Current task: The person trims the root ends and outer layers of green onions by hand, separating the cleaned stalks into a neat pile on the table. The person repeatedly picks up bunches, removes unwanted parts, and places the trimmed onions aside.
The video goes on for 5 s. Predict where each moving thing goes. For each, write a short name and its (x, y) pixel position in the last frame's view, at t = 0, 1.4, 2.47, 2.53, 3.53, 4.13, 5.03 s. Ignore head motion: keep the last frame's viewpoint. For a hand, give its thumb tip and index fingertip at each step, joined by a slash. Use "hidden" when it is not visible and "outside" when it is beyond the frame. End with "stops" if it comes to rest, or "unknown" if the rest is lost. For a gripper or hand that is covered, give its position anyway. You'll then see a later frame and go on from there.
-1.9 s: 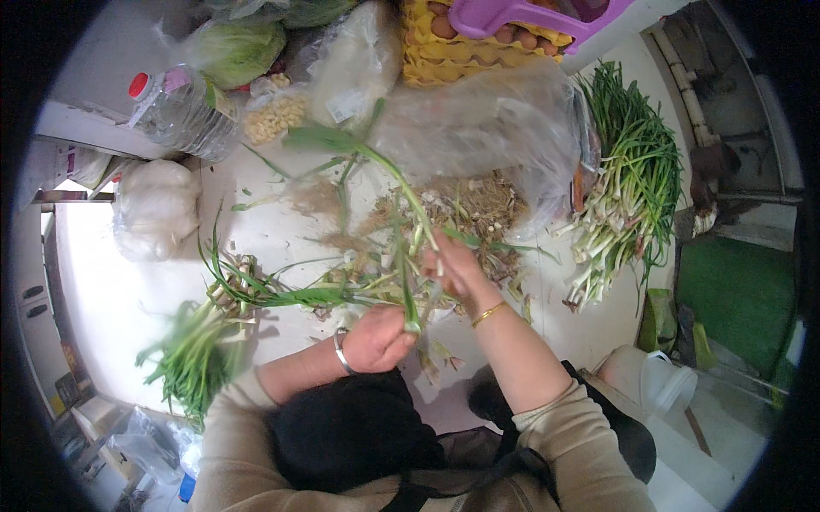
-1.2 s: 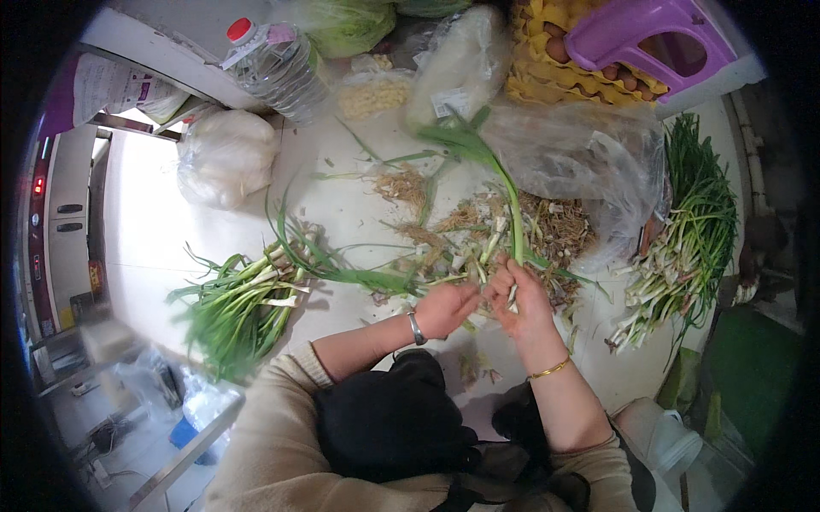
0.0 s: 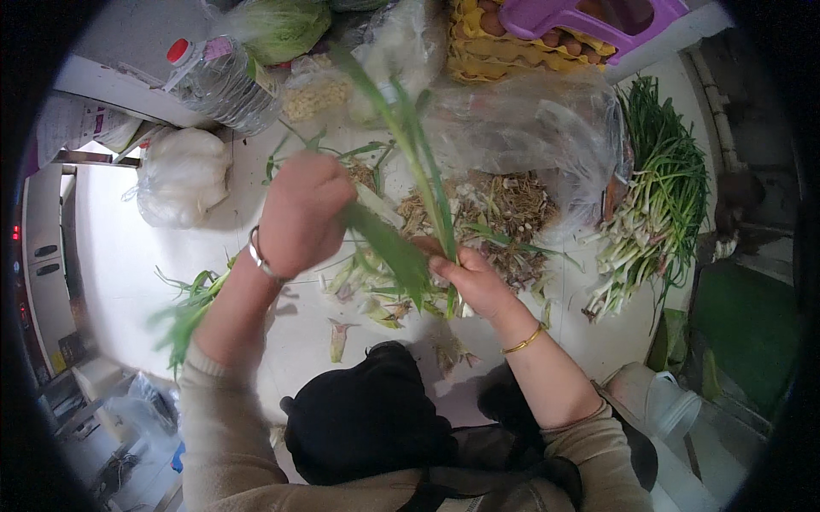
single green onion stalk: (423, 173) (433, 188) (764, 284) (757, 277) hidden hidden hidden
loose green onion leaves: (378, 237) (364, 205) hidden hidden hidden hidden hidden
large bunch of untrimmed green onions: (195, 307) (195, 307) (195, 307) (195, 307) (193, 305) (268, 247) (310, 227)
left hand: (333, 214)/(342, 201) (363, 200)/(370, 197) (383, 296)/(370, 267) (392, 292)/(382, 262) (260, 304)/(226, 267) (391, 253)/(394, 225) (385, 255)/(390, 243)
right hand: (432, 263)/(419, 245) (449, 274)/(446, 278) (751, 307)/(745, 313) (745, 286)/(740, 295) (583, 304)/(580, 292) (490, 327)/(490, 317) (460, 226)/(464, 211)

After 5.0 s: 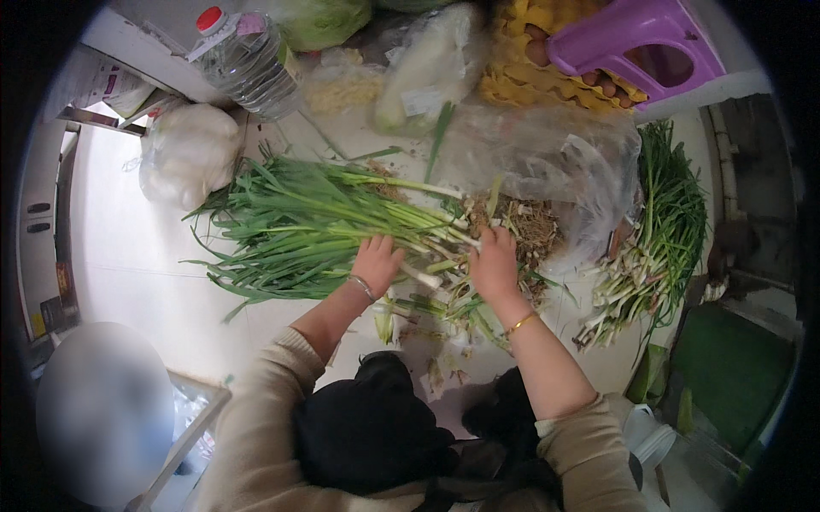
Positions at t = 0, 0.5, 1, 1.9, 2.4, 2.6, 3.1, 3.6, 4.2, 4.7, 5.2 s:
bunch of peeled green onions: hidden (426, 234) (451, 161) (408, 195) (420, 180) (418, 175) (421, 194) (406, 196) (401, 201) (400, 202) (403, 196)
left hand: (391, 265)/(398, 254) (365, 257)/(361, 241) (464, 256)/(470, 244) (450, 311)/(444, 308) (393, 243)/(397, 227) (396, 252)/(408, 242) (433, 286)/(421, 279) (423, 292)/(417, 281) (420, 303)/(414, 293) (421, 311)/(425, 302) (426, 351)/(428, 342)
right hand: (472, 248)/(478, 233) (565, 253)/(548, 272) (527, 285)/(510, 284) (449, 278)/(439, 287) (467, 262)/(478, 272) (463, 259)/(468, 262) (444, 265)/(435, 265) (428, 275)/(423, 280) (418, 282)/(408, 279) (414, 286)/(409, 286) (425, 275)/(421, 273)

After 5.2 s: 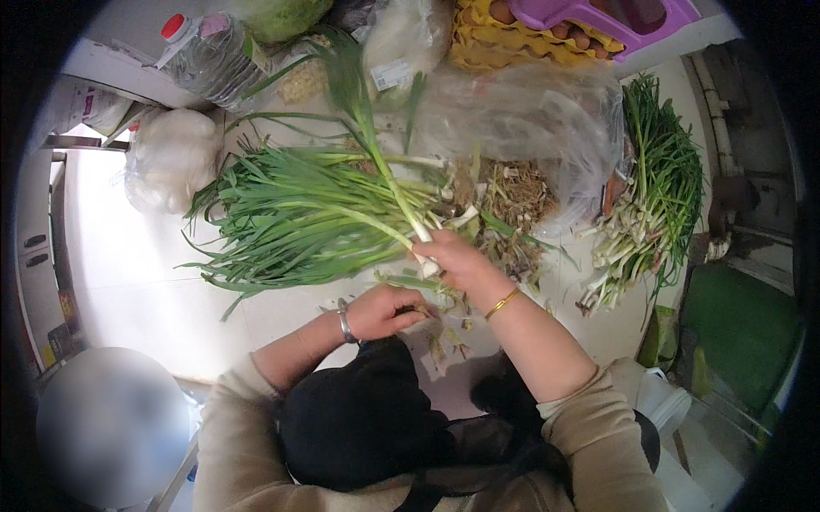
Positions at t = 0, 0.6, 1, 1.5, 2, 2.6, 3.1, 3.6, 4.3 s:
bunch of peeled green onions: (382, 169) (378, 173) (385, 168) (504, 131) (460, 158) (442, 166) (461, 173) (473, 159) (445, 169)
left hand: (419, 324)/(420, 314) (409, 283)/(409, 291) (415, 331)/(409, 326) (391, 220)/(403, 208) (395, 230)/(407, 218) (407, 207)/(412, 207) (356, 184)/(366, 188) (390, 225)/(398, 212) (417, 230)/(415, 227)
right hand: (412, 246)/(408, 245) (405, 258)/(397, 253) (410, 248)/(415, 251) (494, 210)/(499, 215) (456, 228)/(454, 230) (441, 246)/(440, 249) (471, 258)/(472, 259) (472, 216)/(475, 222) (442, 239)/(440, 237)

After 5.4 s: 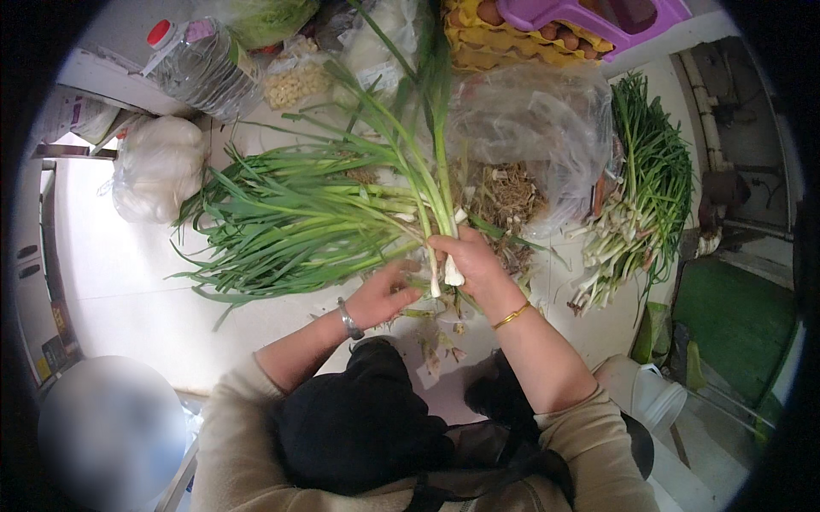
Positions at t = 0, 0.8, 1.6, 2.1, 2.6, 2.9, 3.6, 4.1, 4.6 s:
bunch of peeled green onions: (425, 177) (417, 183) (442, 168) (427, 172) (430, 178) (424, 181) (437, 175) (419, 181) (419, 184)
left hand: (420, 289)/(418, 288) (410, 249)/(406, 251) (379, 221)/(387, 210) (360, 219)/(365, 213) (399, 212)/(407, 197) (425, 259)/(423, 263) (384, 236)/(393, 227) (379, 229)/(391, 237) (420, 265)/(418, 270)
right hand: (431, 239)/(433, 242) (424, 246)/(421, 251) (452, 228)/(454, 234) (437, 242)/(432, 239) (436, 241)/(431, 240) (426, 242)/(424, 235) (451, 240)/(446, 232) (429, 252)/(426, 249) (429, 251)/(428, 244)

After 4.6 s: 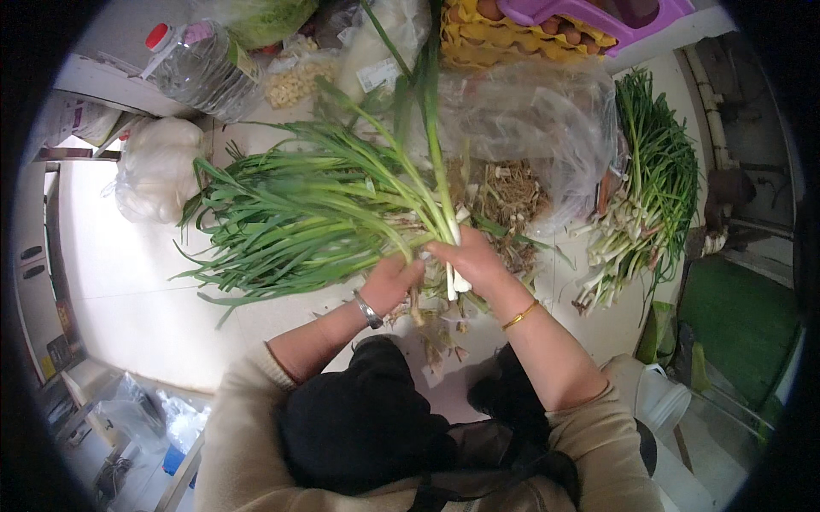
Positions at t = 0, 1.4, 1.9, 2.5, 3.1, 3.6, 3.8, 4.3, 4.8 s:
bunch of peeled green onions: (420, 182) (421, 185) (422, 182) (422, 180) (421, 178) (432, 177) (436, 179) (443, 180) (433, 182)
left hand: (421, 263)/(420, 269) (447, 278)/(438, 287) (427, 275)/(426, 283) (423, 282)/(419, 286) (413, 290)/(404, 290) (414, 265)/(412, 270) (416, 263)/(415, 259) (390, 282)/(395, 273) (381, 254)/(394, 243)
right hand: (430, 250)/(430, 243) (436, 244)/(436, 238) (430, 242)/(430, 237) (428, 242)/(427, 235) (442, 238)/(437, 238) (450, 239)/(445, 233) (457, 240)/(451, 236) (465, 235)/(459, 231) (446, 247)/(443, 237)

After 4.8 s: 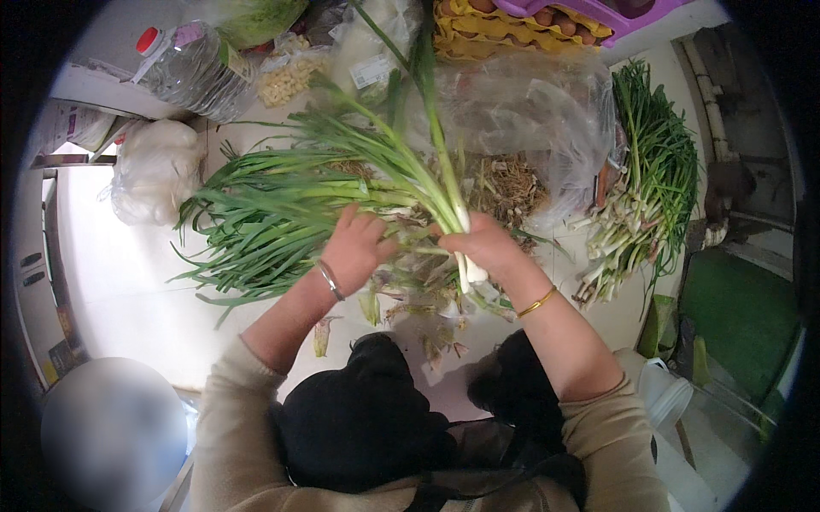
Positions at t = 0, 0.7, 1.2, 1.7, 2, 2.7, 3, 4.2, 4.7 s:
bunch of peeled green onions: (425, 177) (415, 181) (422, 177) (539, 177) (762, 278) (661, 175) stops
small handful of green onions: hidden hidden hidden hidden hidden (323, 204) (338, 215) (663, 211) (648, 201)
left hand: (377, 251)/(389, 240) (400, 237)/(404, 235) (420, 268)/(416, 282) (397, 308)/(393, 302) (349, 195)/(357, 169) (326, 210)/(335, 195) (365, 229)/(366, 224) (539, 235)/(539, 219) (551, 263)/(550, 250)
right hand: (442, 242)/(438, 233) (418, 247)/(412, 239) (420, 236)/(418, 231) (600, 280)/(588, 253) (767, 390)/(769, 370) (628, 219)/(637, 204) (409, 279)/(418, 241) (641, 238)/(642, 231) (622, 212)/(625, 218)

